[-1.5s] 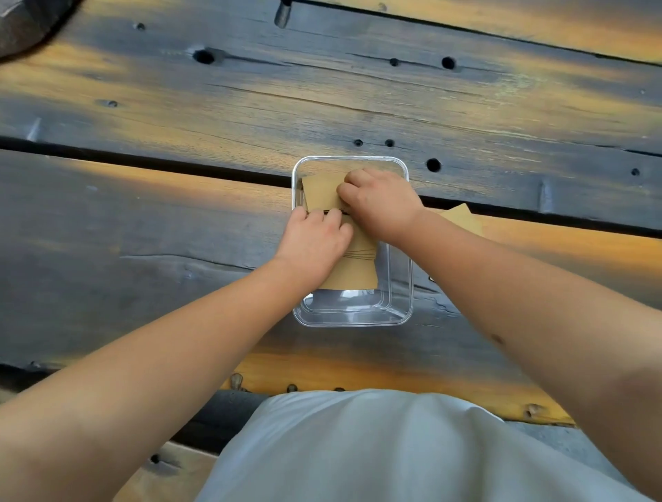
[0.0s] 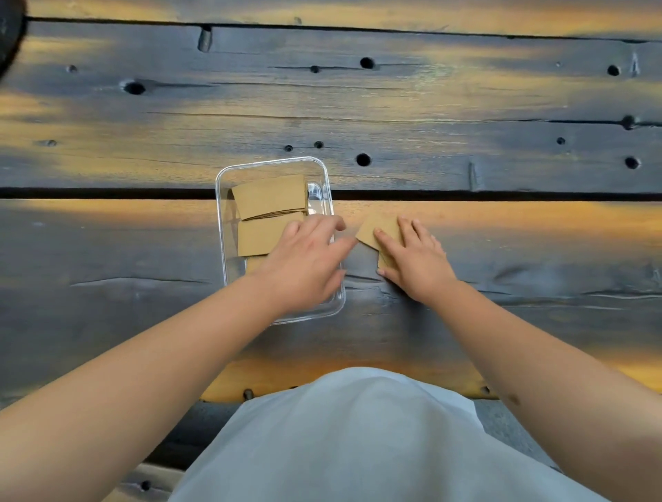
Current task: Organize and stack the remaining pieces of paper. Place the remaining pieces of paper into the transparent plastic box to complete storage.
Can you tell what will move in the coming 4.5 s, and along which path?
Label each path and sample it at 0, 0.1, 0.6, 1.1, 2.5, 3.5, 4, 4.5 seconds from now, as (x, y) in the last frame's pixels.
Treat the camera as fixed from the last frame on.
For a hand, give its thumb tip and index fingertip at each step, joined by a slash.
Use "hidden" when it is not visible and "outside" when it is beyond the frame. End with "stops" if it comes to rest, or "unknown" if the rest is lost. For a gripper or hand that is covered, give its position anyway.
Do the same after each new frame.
stack of brown paper pieces: (387, 240) (395, 250) (443, 296) (449, 315) (435, 329) (280, 275) (278, 274) (286, 266)
left hand: (340, 269)/(348, 238) (366, 280)/(375, 248) (414, 321)/(421, 270) (427, 337)/(427, 295) (412, 330)/(403, 329) (272, 302)/(260, 273) (252, 286)/(254, 267) (282, 280)/(270, 254)
right hand: (378, 268)/(378, 227) (390, 275)/(383, 244) (446, 320)/(454, 271) (452, 337)/(462, 295) (450, 325)/(446, 302) (299, 265)/(305, 271) (292, 285)/(304, 277) (281, 283)/(292, 270)

